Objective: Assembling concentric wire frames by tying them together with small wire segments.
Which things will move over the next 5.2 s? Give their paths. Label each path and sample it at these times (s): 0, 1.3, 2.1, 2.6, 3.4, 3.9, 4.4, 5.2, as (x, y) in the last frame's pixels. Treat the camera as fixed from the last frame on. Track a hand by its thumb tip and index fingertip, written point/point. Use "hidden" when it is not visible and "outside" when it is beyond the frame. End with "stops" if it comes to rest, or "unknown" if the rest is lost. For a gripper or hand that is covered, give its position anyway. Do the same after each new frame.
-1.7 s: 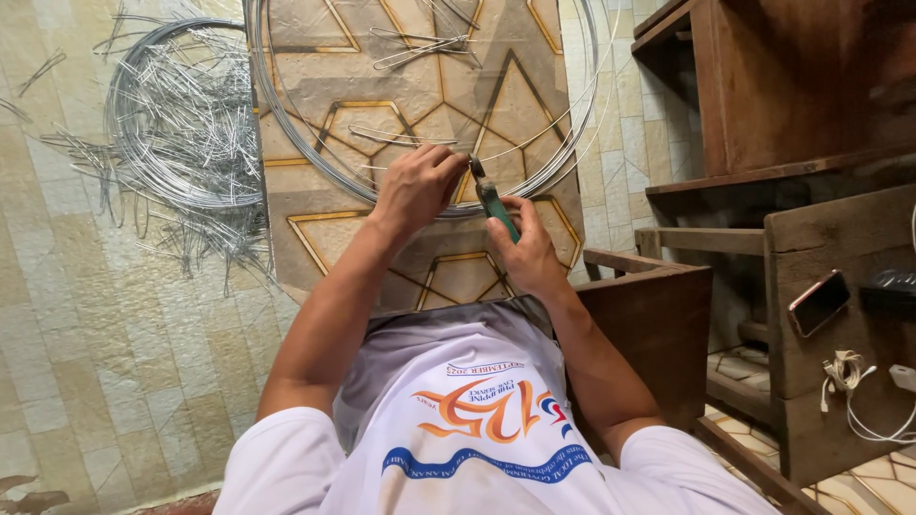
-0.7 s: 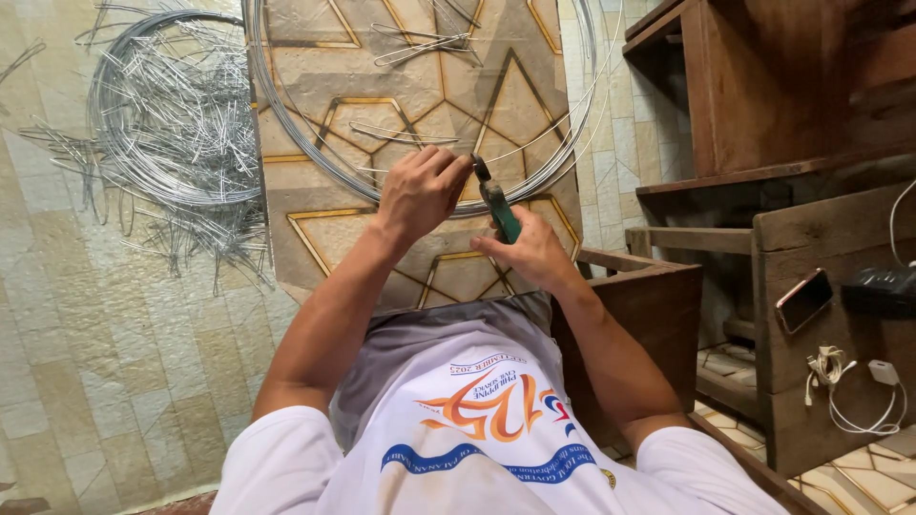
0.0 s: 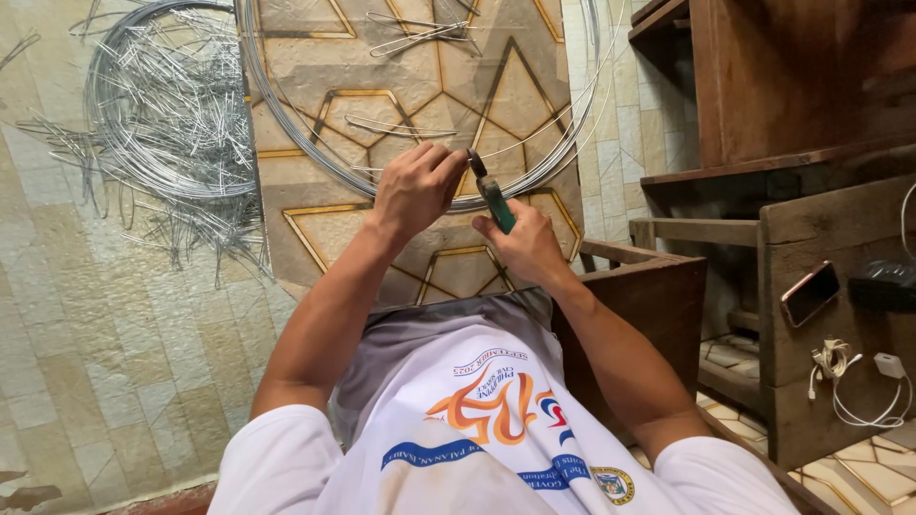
green-handled cutting pliers: (492, 195) (490, 190) (480, 242) stops
large silver wire coil: (421, 66) (432, 80) (432, 80) (443, 63) (451, 55) (441, 56) (429, 63) (429, 63)
short bent wire pieces: (401, 129) (401, 129) (401, 129) (401, 129) (401, 129) (391, 132) (436, 136) (437, 141)
left hand: (461, 161)/(463, 163) (460, 167)/(458, 167) (455, 171)/(454, 167) (459, 173)/(457, 166) (442, 97)/(439, 81) (363, 138)/(364, 134) (434, 141)/(437, 129) (437, 153)/(434, 133)
right hand: (476, 221)/(498, 233) (486, 226)/(501, 234) (557, 203)/(568, 205) (535, 131)/(542, 130) (511, 147)/(513, 137) (499, 153)/(504, 142) (465, 155)/(483, 154) (465, 149)/(452, 136)

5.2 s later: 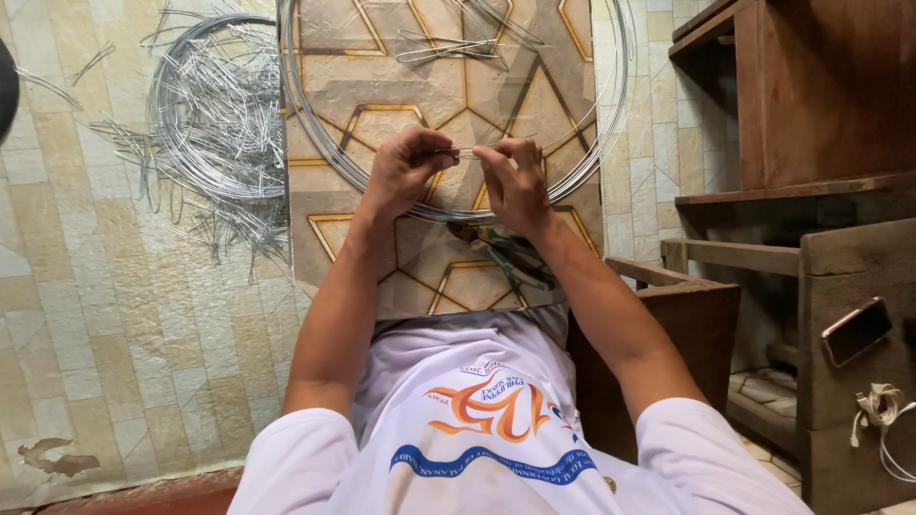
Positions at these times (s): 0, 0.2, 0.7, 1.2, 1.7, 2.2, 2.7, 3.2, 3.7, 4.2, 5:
left hand: (458, 164)/(455, 144) (458, 162)/(455, 144) (455, 158)/(450, 140) (454, 159)/(449, 140) (456, 158)/(453, 143) (455, 161)/(452, 144) (455, 164)/(454, 144) (451, 156)/(442, 139) (449, 155)/(442, 145) (442, 149)/(436, 141) (434, 143)/(427, 138)
right hand: (485, 161)/(473, 148) (479, 152)/(475, 148) (470, 153)/(462, 152) (469, 154)/(463, 153) (467, 154)/(463, 154) (468, 154)/(463, 154) (468, 154)/(463, 155) (466, 154)/(460, 153) (467, 154)/(459, 152) (465, 154)/(465, 146) (460, 159)/(469, 137)

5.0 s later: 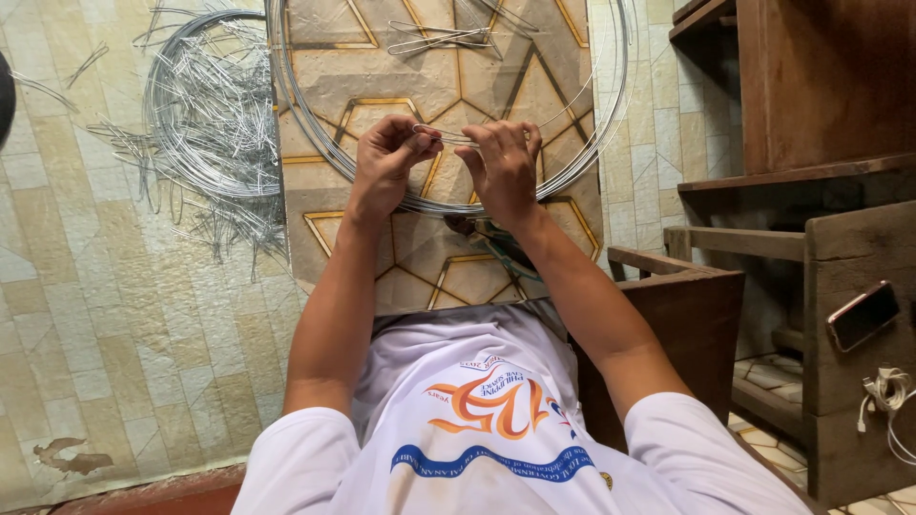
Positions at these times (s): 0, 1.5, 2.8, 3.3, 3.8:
short bent wire pieces: (452, 137) (454, 137) (452, 136) (457, 144) (460, 156)
left hand: (427, 136)/(421, 130) (418, 128)/(412, 121) (420, 124)/(413, 119) (451, 146)/(453, 118) (455, 169)/(452, 165)
right hand: (454, 151)/(463, 129) (482, 150)/(486, 149) (480, 148)/(481, 151) (471, 153)/(470, 151) (469, 166)/(467, 165)

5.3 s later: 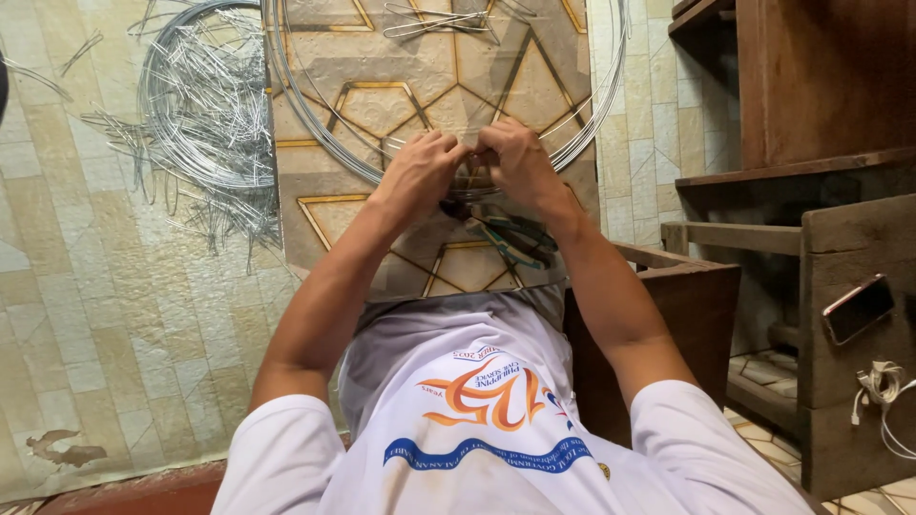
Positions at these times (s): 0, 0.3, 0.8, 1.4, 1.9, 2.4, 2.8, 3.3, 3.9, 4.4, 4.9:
green-handled cutting pliers: (497, 229) (497, 229) (486, 227) (514, 211) (520, 195) (519, 191) (516, 187) (512, 191) (495, 237) (507, 226) (507, 226)
large silver wire coil: (445, 57) (444, 58) (438, 68) (433, 63) (432, 60) (431, 60) (431, 59) (449, 42) (449, 42) (459, 48) (457, 33)
left hand: (462, 164)/(462, 161) (456, 161)/(460, 163) (458, 161)/(457, 165) (454, 152)/(461, 150) (455, 154)/(462, 151) (454, 154)/(460, 151) (456, 156)/(458, 156) (447, 168)/(449, 168) (446, 167)/(450, 169) (426, 168)/(424, 169) (432, 147)/(432, 148)
right hand: (476, 165)/(484, 158) (475, 157)/(479, 159) (498, 263)/(504, 234) (528, 239)/(525, 242) (531, 211)/(529, 221) (529, 209)/(528, 218) (523, 216)/(529, 215) (518, 227)/(526, 213) (508, 223)/(519, 203) (515, 134)/(515, 144) (525, 115)/(522, 123)

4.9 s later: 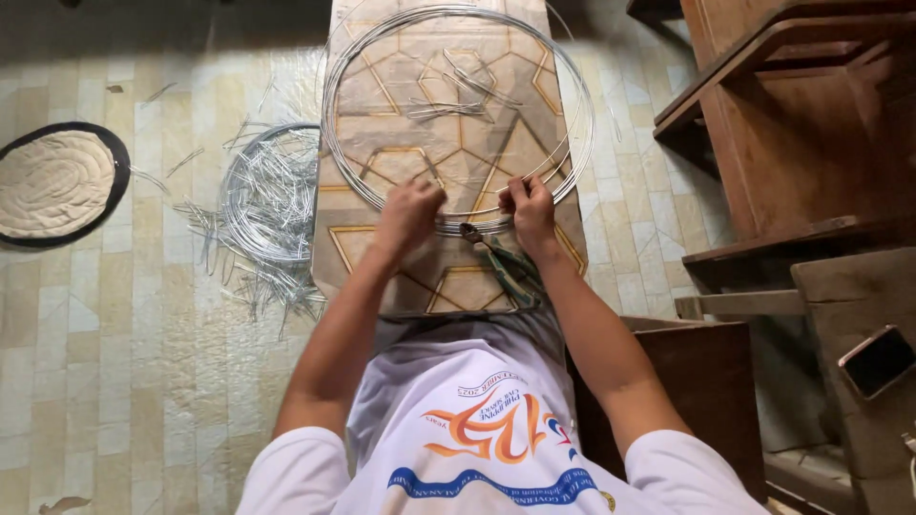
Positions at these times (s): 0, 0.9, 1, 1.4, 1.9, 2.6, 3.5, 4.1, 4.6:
left hand: (439, 203)/(439, 204) (459, 227)/(455, 212) (460, 225)/(456, 212) (471, 217)/(472, 201) (474, 190)/(472, 186) (459, 183)/(460, 184) (463, 183)/(462, 184) (462, 188)/(459, 190) (466, 189)/(467, 185)
right hand: (512, 178)/(511, 184) (504, 171)/(505, 180) (503, 170)/(503, 179) (490, 161)/(490, 171) (486, 176)/(486, 185) (476, 185)/(480, 190) (476, 182)/(479, 186) stops

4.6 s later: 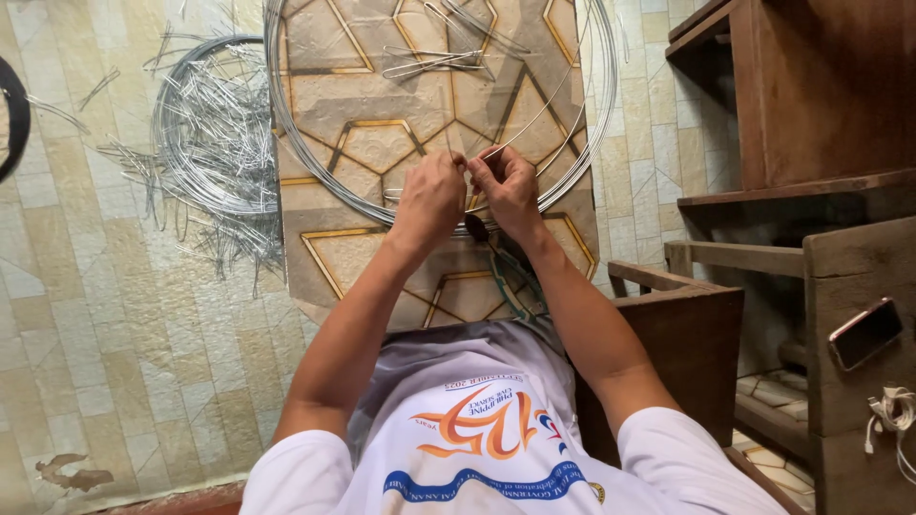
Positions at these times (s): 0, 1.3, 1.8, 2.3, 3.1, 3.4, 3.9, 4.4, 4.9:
large silver wire coil: (441, 83) (443, 72) (432, 66) (433, 69) (437, 75) (436, 79) (435, 83) stops
left hand: (460, 173)/(461, 166) (474, 182)/(470, 174) (483, 182)/(473, 180) (479, 176)/(470, 165) (468, 166)/(468, 164) (469, 177)/(467, 168) (469, 173)/(468, 174) stops
right hand: (473, 160)/(475, 162) (468, 157)/(468, 159) (571, 141)/(579, 142) (510, 129)/(511, 126) (458, 167)/(529, 132) (455, 162)/(491, 142) (462, 166)/(487, 149) (467, 161)/(485, 148) (471, 156)/(480, 149)

